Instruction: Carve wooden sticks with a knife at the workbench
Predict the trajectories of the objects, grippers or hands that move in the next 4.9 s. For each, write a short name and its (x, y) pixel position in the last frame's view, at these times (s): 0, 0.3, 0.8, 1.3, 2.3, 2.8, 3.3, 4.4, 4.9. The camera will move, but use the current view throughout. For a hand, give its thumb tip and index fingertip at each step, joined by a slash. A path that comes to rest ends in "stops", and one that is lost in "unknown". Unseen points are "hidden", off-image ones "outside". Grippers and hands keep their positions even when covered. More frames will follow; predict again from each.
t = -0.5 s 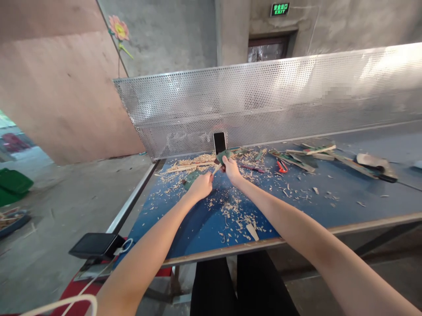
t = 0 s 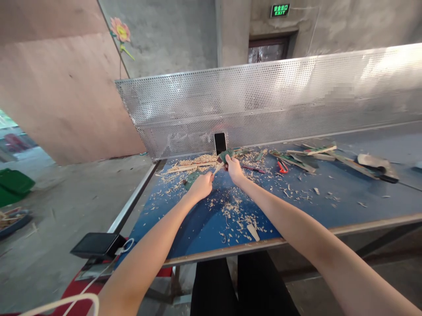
green sandpaper piece: (225, 156) (216, 161) (214, 163) (217, 161) (223, 157) (220, 158) stops
right hand: (224, 151)/(228, 162) (212, 159)/(218, 169) (210, 160)/(217, 170) unknown

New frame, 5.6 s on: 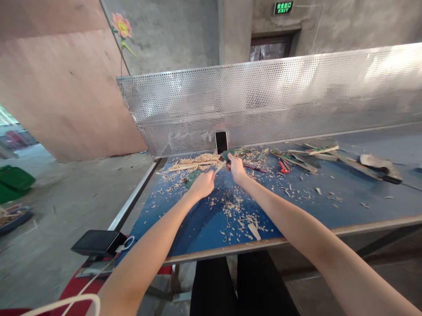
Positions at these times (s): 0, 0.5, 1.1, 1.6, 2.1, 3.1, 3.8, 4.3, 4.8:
green sandpaper piece: (228, 154) (218, 159) (220, 158) (218, 159) (215, 161) hidden (217, 159) (220, 158) (223, 157)
flat carved wooden stick: (220, 166) (214, 169) (215, 167) (214, 169) (212, 170) (213, 170) (213, 170) (215, 170) (218, 169)
right hand: (227, 151)/(231, 160) (217, 156)/(222, 166) (219, 154)/(225, 164) (215, 156)/(223, 166) (211, 159)/(220, 168) unknown

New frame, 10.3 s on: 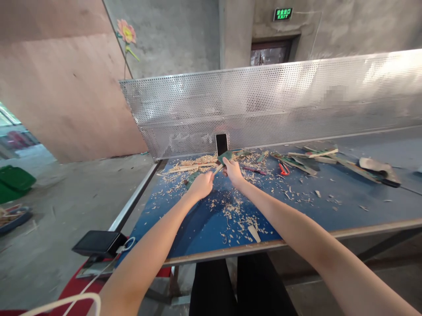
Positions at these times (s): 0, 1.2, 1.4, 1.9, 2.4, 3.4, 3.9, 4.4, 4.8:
green sandpaper piece: (225, 157) (224, 158) (214, 162) (217, 162) (216, 162) (215, 162) (245, 154) (239, 153) (237, 153)
flat carved wooden stick: (218, 169) (218, 170) (212, 171) (214, 171) (213, 172) (212, 171) (225, 166) (230, 174) (230, 174)
right hand: (221, 156)/(227, 165) (219, 159)/(226, 166) (210, 164)/(218, 171) (212, 162)/(219, 170) (212, 162)/(219, 170) (211, 163)/(218, 172) (243, 151)/(246, 158) (238, 151)/(242, 159) (236, 151)/(240, 160)

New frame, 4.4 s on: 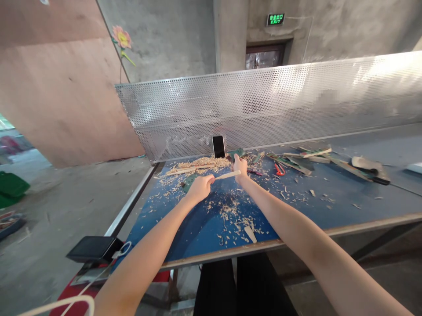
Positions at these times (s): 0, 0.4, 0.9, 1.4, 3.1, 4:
flat carved wooden stick: (226, 176) (226, 176) (226, 177) (226, 177) (179, 171) hidden
left hand: (211, 180)/(213, 186) (212, 180)/(214, 186) (212, 181)/(215, 188) (212, 181)/(215, 187) (173, 177)/(174, 176) (172, 176)/(175, 174)

